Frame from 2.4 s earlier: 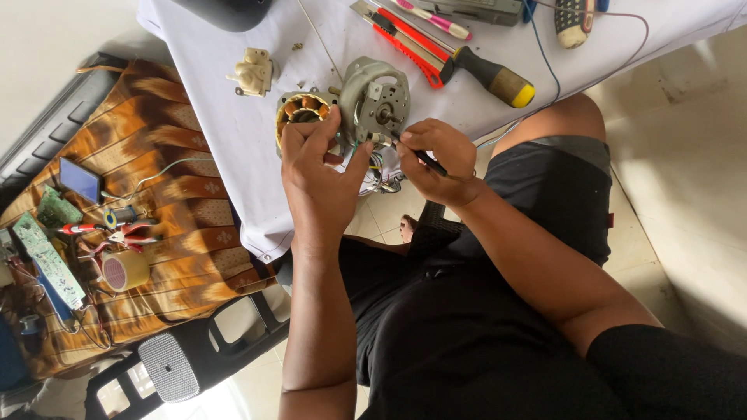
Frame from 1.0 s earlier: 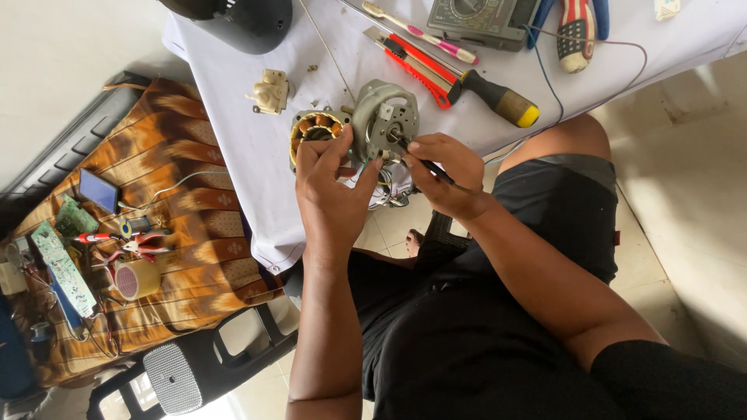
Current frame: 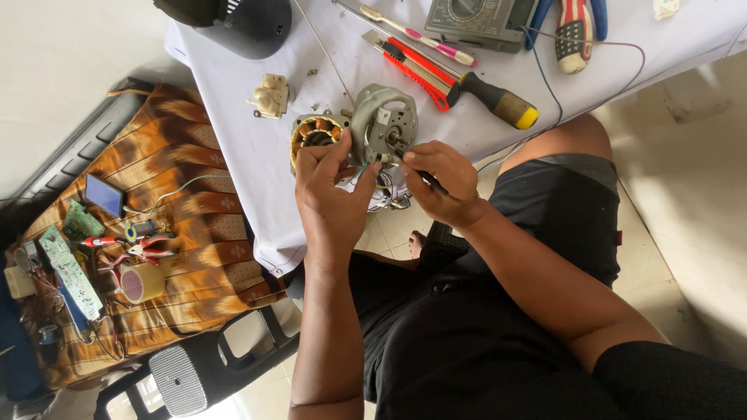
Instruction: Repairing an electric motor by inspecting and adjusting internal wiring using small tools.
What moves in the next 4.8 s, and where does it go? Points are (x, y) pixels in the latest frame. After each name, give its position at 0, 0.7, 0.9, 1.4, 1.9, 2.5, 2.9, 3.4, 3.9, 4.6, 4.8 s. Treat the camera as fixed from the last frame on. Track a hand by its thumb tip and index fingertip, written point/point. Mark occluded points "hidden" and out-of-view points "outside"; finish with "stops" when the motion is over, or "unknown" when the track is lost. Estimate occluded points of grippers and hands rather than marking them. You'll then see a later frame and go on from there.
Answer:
thin black hand tool: (421, 174) (425, 171) (426, 172) (425, 173) (426, 171) (426, 167) (425, 169) (422, 170) (429, 170) (434, 153) (437, 156)
right hand: (406, 167)/(404, 160) (408, 164)/(411, 158) (406, 165)/(409, 161) (407, 166)/(409, 161) (406, 163)/(410, 158) (407, 160)/(412, 153) (406, 162)/(412, 154) (406, 163)/(409, 155) (409, 162)/(415, 158) (418, 149)/(422, 147) (423, 147)/(426, 144)

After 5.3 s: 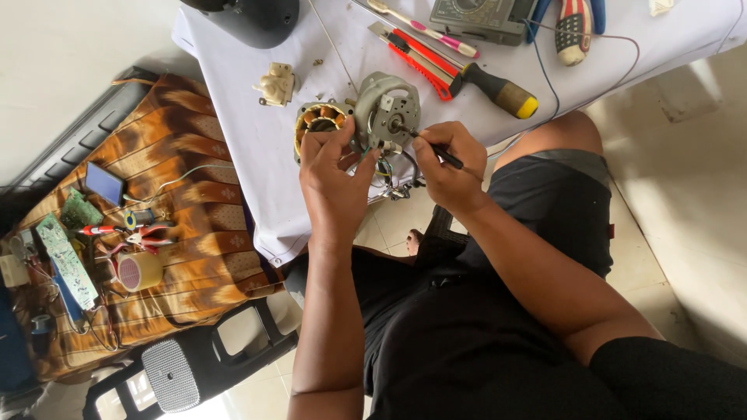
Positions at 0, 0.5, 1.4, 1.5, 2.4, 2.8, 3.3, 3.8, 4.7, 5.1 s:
thin black hand tool: (435, 149) (431, 154) (433, 157) (433, 157) (429, 160) (430, 156) (431, 157) (436, 147) (435, 150) (445, 117)
right hand: (420, 140)/(424, 136) (414, 147)/(420, 143) (416, 147)/(420, 145) (416, 147)/(422, 145) (411, 150)/(417, 147) (412, 149)/(417, 144) (412, 147)/(418, 143) (419, 138)/(423, 136) (415, 144)/(419, 136) (421, 115)/(426, 111)

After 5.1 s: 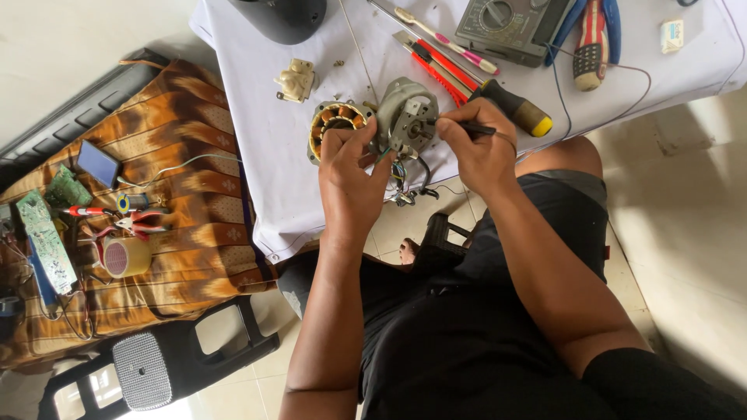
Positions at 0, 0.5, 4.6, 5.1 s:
left hand: (388, 154)/(368, 119) (389, 152)/(369, 117) (406, 130)/(405, 110) (400, 130)/(400, 99)

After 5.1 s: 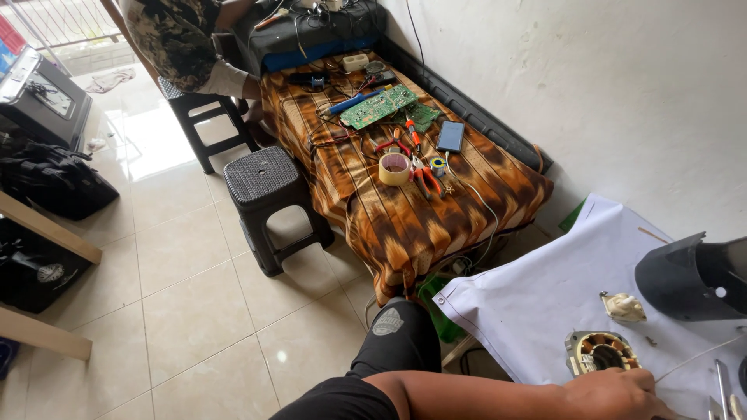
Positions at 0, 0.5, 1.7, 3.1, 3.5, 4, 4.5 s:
left hand: outside/(677, 419) outside/(676, 419) (629, 417)/(660, 395) stops

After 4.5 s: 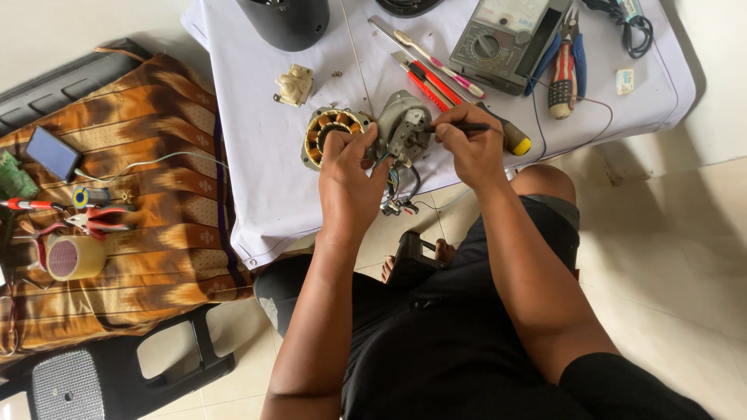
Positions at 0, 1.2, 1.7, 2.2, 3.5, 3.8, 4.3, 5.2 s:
grey metal motor end housing: (404, 127) hidden (392, 115) (393, 120) stops
thin black hand tool: (459, 127) hidden hidden hidden (450, 129) (450, 127) (443, 126) (447, 122)
left hand: (384, 159)/(370, 124) (384, 153)/(385, 135) (391, 147)/(385, 109) (372, 150)/(375, 121) (373, 159)/(357, 123) stops

